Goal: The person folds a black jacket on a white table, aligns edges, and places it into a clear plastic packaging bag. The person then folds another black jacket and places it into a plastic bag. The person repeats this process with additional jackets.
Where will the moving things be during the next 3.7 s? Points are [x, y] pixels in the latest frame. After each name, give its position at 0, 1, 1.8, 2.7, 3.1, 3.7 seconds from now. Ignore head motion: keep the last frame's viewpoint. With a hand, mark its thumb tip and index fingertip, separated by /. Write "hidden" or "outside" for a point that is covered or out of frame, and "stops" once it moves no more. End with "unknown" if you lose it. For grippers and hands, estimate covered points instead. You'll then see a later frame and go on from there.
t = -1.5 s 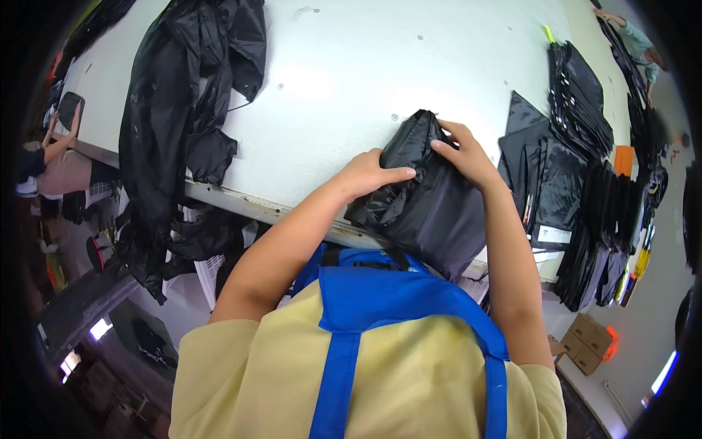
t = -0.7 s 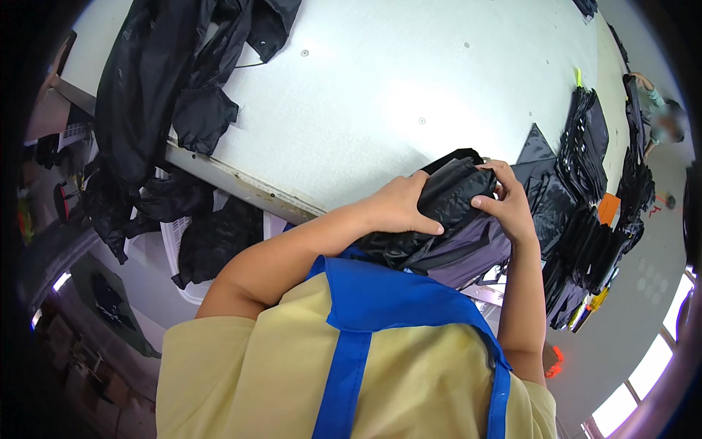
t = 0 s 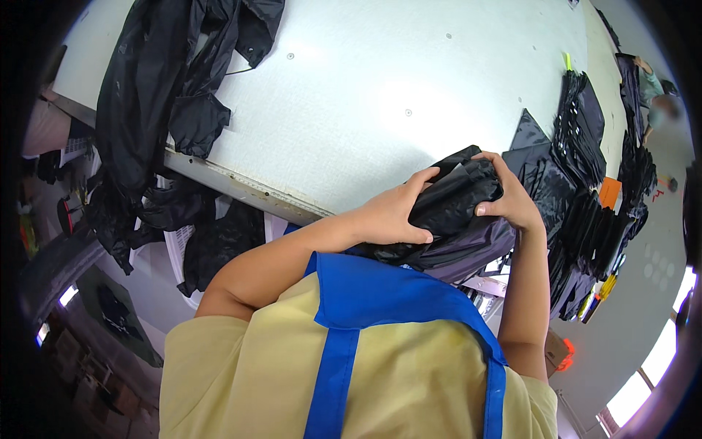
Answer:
folded black jacket: [450, 203] [430, 216] [402, 209] [413, 215] [395, 206] [419, 195]
black zippered packaging bag: [466, 247] [462, 252] [448, 244] [451, 220] [443, 189] [462, 198]
left hand: [429, 238]/[436, 176] [410, 190]/[409, 187] [417, 144]/[418, 138] [429, 167]/[428, 166] [364, 186]/[364, 188] [392, 197]/[387, 195]
right hand: [472, 214]/[474, 159] [476, 203]/[470, 166] [440, 177]/[440, 153] [440, 158]/[452, 141] [431, 229]/[458, 193] [413, 214]/[419, 193]

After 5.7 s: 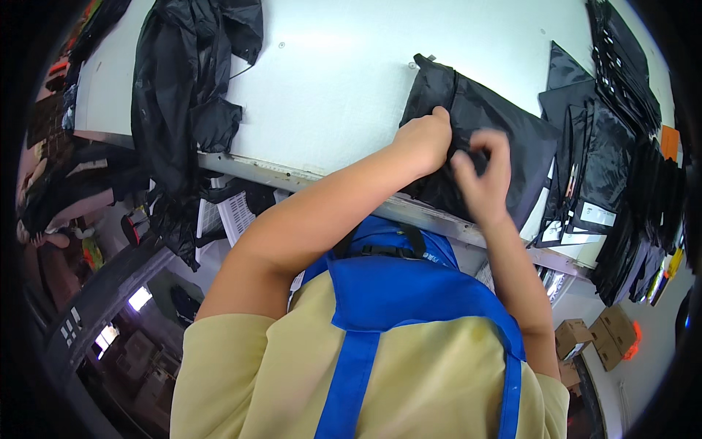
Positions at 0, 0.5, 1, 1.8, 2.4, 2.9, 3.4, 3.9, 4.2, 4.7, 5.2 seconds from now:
folded black jacket: [456, 137] [453, 123] [448, 105] hidden hidden hidden hidden hidden hidden hidden hidden
black zippered packaging bag: [483, 132] [486, 136] [477, 128] [456, 128] [557, 240] [555, 356] [555, 307] hidden hidden hidden hidden
black hooded jacket: [184, 82] [184, 82] [184, 82] [184, 82] [184, 82] [184, 82] [184, 82] [165, 89] [224, 104] [234, 148] outside
left hand: [437, 142]/[432, 127] [436, 137]/[433, 124] [411, 183]/[408, 175] [394, 178]/[385, 176] [482, 354]/[539, 272] [506, 367]/[527, 334] [459, 302]/[471, 276] [231, 99]/[182, 90] [311, 167]/[324, 154] [202, 222]/[209, 216] unknown
right hand: [457, 161]/[468, 139] [422, 197]/[428, 192] [414, 175]/[424, 176] [442, 67]/[457, 61] [507, 322]/[565, 300] [542, 392]/[542, 384] [557, 338]/[551, 337] [452, 237]/[449, 223] [320, 54]/[321, 12] [314, 60]/[302, 36] unknown

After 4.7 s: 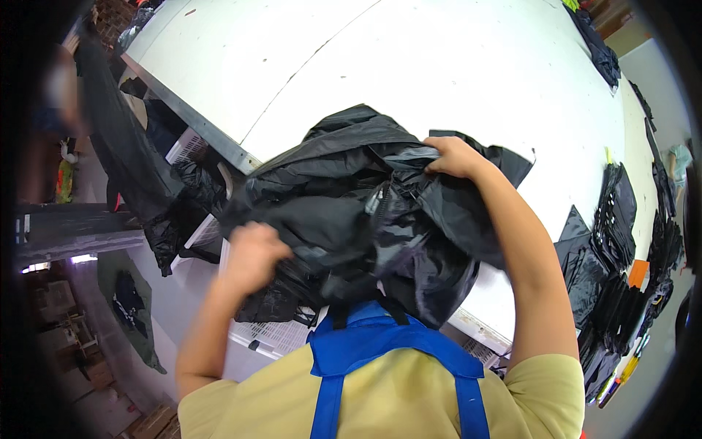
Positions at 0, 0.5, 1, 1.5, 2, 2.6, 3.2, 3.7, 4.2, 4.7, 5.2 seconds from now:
black hooded jacket: [367, 214] [559, 147] [573, 163] [602, 189] [555, 161] [565, 188] [575, 189] [612, 123] [575, 161] [591, 226] [585, 246]
right hand: [434, 169]/[428, 142] [638, 218]/[630, 207] [544, 241]/[529, 237] [562, 226]/[555, 211] [589, 288]/[585, 277] [601, 263]/[598, 242] [511, 258]/[503, 237] [602, 138]/[611, 120] [585, 217]/[586, 215] [527, 300]/[543, 287] [486, 310]/[534, 313]

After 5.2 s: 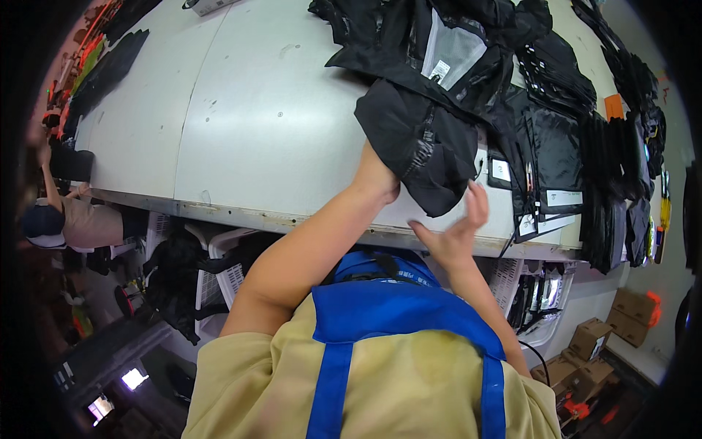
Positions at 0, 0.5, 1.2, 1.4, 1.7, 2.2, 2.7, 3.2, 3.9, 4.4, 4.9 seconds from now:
black hooded jacket: [428, 77] [419, 107] [422, 115] [421, 124] [422, 131] [419, 131] [416, 124] [414, 125] [406, 123] [403, 113] [390, 94]
left hand: [410, 121]/[416, 116] [352, 193]/[343, 166] [353, 173]/[362, 160] [336, 184]/[343, 177] [336, 185]/[339, 176] [358, 181]/[349, 161] [422, 215]/[424, 183] [383, 224]/[408, 204] [398, 210]/[415, 185] [385, 187]/[388, 171] [401, 211]/[407, 201]
right hand: [421, 217]/[467, 190] [499, 213]/[495, 200] [416, 238]/[419, 223] [428, 262]/[427, 252] [432, 222]/[439, 205] [405, 223]/[419, 193] [430, 138]/[429, 125] [468, 226]/[470, 212] [436, 246]/[428, 215] [417, 195]/[434, 191] [416, 222]/[417, 203]

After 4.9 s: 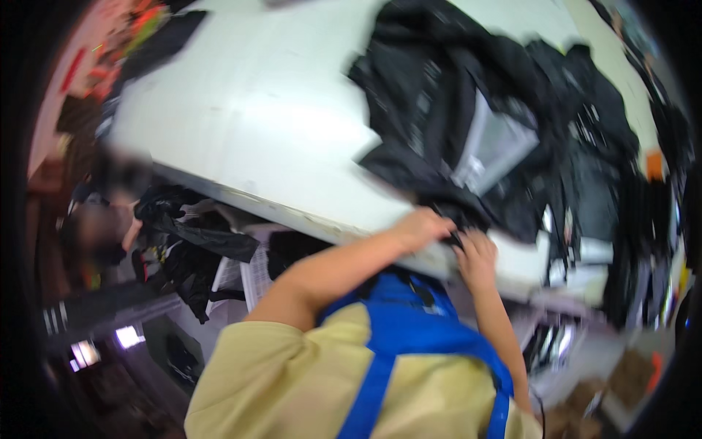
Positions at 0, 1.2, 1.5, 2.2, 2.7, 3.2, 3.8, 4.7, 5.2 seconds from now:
black hooded jacket: [455, 121] [454, 101] [454, 100] [464, 127] [468, 141] [467, 143] [472, 147] [486, 131] [483, 128]
left hand: [444, 237]/[452, 229] [454, 207]/[454, 196] [461, 206]/[456, 195] [460, 215]/[460, 206] [485, 233]/[486, 225] [485, 237]/[483, 233] [400, 200]/[399, 197] [386, 187]/[365, 158] [430, 211]/[401, 146]
right hand: [456, 251]/[462, 233] [478, 217]/[482, 202] [488, 216]/[490, 199] [483, 215]/[488, 212] [500, 243]/[502, 225] [494, 242]/[499, 235] [517, 247]/[523, 244] [526, 189]/[530, 188] [542, 152]/[550, 140]

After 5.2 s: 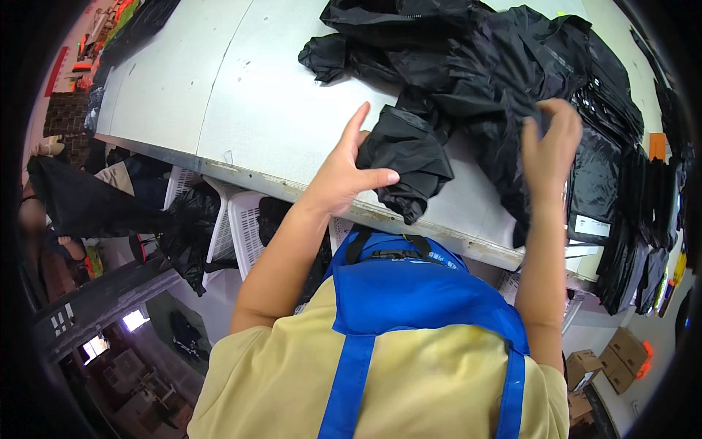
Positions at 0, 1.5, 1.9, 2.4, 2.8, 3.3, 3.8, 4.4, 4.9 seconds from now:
black hooded jacket: [461, 88] [487, 109] [470, 116] [465, 113] [469, 109] [460, 116] [463, 102] [447, 90] [452, 77]
small thread snips: hidden [562, 196] [554, 188] [472, 204] [464, 199] [501, 181] [516, 176] [485, 199] [501, 228]
left hand: [399, 179]/[371, 108] [429, 189]/[434, 181] [434, 196]/[443, 185] [429, 188]/[439, 179] [436, 190]/[446, 185] [439, 179]/[449, 170] [434, 222]/[437, 186] [385, 178]/[380, 168] [324, 71]/[302, 69]
right hand: [532, 118]/[542, 105] [564, 185]/[575, 183] [561, 167]/[559, 148] [476, 218]/[470, 179] [470, 217]/[475, 196] [477, 212]/[470, 163] [472, 186]/[494, 188] [457, 214]/[469, 205] [484, 236]/[495, 210]

